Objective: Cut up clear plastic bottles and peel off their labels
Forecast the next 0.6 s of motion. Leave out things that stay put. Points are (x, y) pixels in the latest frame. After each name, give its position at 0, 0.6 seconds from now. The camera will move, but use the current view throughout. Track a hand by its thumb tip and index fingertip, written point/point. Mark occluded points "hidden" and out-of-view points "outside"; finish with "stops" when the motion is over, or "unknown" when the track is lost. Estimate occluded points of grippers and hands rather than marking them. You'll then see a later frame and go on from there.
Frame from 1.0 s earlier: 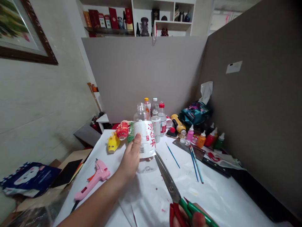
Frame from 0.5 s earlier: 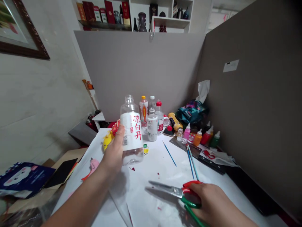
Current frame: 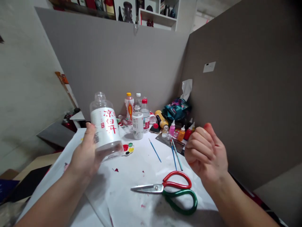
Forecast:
right hand: (204, 125)/(214, 149) (212, 123)/(218, 142)

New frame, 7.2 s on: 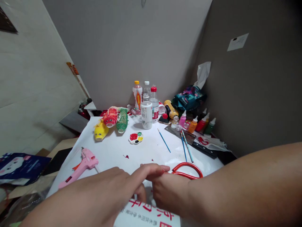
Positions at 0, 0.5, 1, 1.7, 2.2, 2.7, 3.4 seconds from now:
clear plastic bottle: hidden hidden (148, 178) (135, 134) (136, 133) (138, 136) (151, 143)
white bottle label with red characters: hidden hidden (143, 182) (134, 132) (136, 131) (138, 131) (153, 127)
right hand: (168, 213)/(172, 201) (171, 219)/(174, 204) (145, 220)/(140, 197) (146, 152)/(145, 148) (150, 153)/(148, 156) (156, 151)/(152, 157) (173, 120)/(173, 124)

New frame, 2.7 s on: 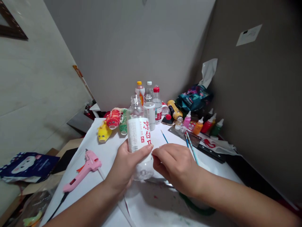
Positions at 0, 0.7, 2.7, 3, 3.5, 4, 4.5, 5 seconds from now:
clear plastic bottle: (140, 140) (154, 149) (161, 116) (153, 139) (145, 147) (143, 152) (145, 144) (152, 170)
white bottle label with red characters: (140, 135) (155, 132) (151, 117) (155, 120) (143, 139) (146, 142) (145, 142) (157, 163)
left hand: (155, 145)/(148, 136) (144, 137)/(148, 140) (137, 148)/(147, 141) (140, 146)/(149, 140) (159, 160)/(158, 145) (155, 161)/(159, 146) (161, 164)/(160, 149) (159, 204)/(173, 185)
right hand: (159, 157)/(155, 163) (178, 124)/(177, 129) (177, 126)/(173, 134) (176, 135)/(169, 138) (167, 159)/(156, 163) (171, 142)/(173, 156) (152, 178)/(165, 173) (164, 207)/(187, 203)

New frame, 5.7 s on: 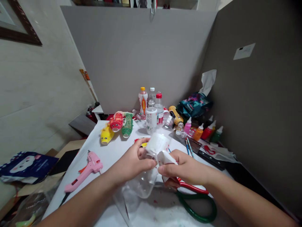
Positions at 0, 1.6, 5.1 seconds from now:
clear plastic bottle: (152, 158) (155, 166) (138, 133)
white bottle label with red characters: (159, 149) (161, 158) (139, 128)
left hand: (156, 163)/(154, 142) (159, 185)/(164, 167) (135, 130)/(117, 116)
right hand: (158, 173)/(172, 181) (167, 187)/(187, 183) unknown

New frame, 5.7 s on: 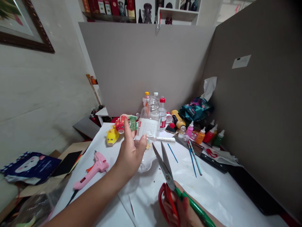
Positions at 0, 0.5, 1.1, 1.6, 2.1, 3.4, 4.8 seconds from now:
scissors with red and green handles: (171, 185) (169, 178) (171, 176) (172, 176) (171, 178) (175, 178) (171, 177)
white bottle label with red characters: (149, 130) (148, 130) (151, 131) (152, 131) (158, 133) (160, 135) hidden
left hand: (145, 135)/(125, 118) (147, 140)/(128, 120) (149, 144)/(141, 123) (150, 146)/(144, 124) (149, 141)/(132, 118) (151, 142)/(133, 119) unknown
right hand: (186, 200)/(164, 201) (178, 194)/(166, 192) (170, 192)/(177, 189) (174, 192)/(177, 187) (189, 192)/(171, 200) (197, 190)/(175, 217) (182, 186)/(169, 203)

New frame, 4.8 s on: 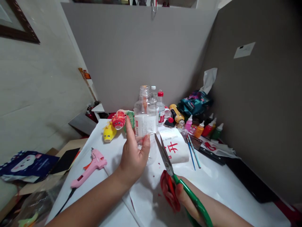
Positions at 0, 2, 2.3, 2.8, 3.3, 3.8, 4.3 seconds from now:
clear plastic bottle: hidden (144, 123) (157, 136) (156, 148) (160, 155) (145, 155) (146, 154)
scissors with red and green handles: (170, 172) (177, 177) stops
white bottle label with red characters: hidden (155, 130) (158, 135) (172, 141) (179, 154) (184, 130) (172, 153)
right hand: (182, 183)/(169, 199) (190, 157)/(188, 146) (163, 148)/(169, 148) (174, 139)/(185, 148) (179, 131)/(185, 140) (193, 116)/(196, 123) (180, 136)/(175, 137)

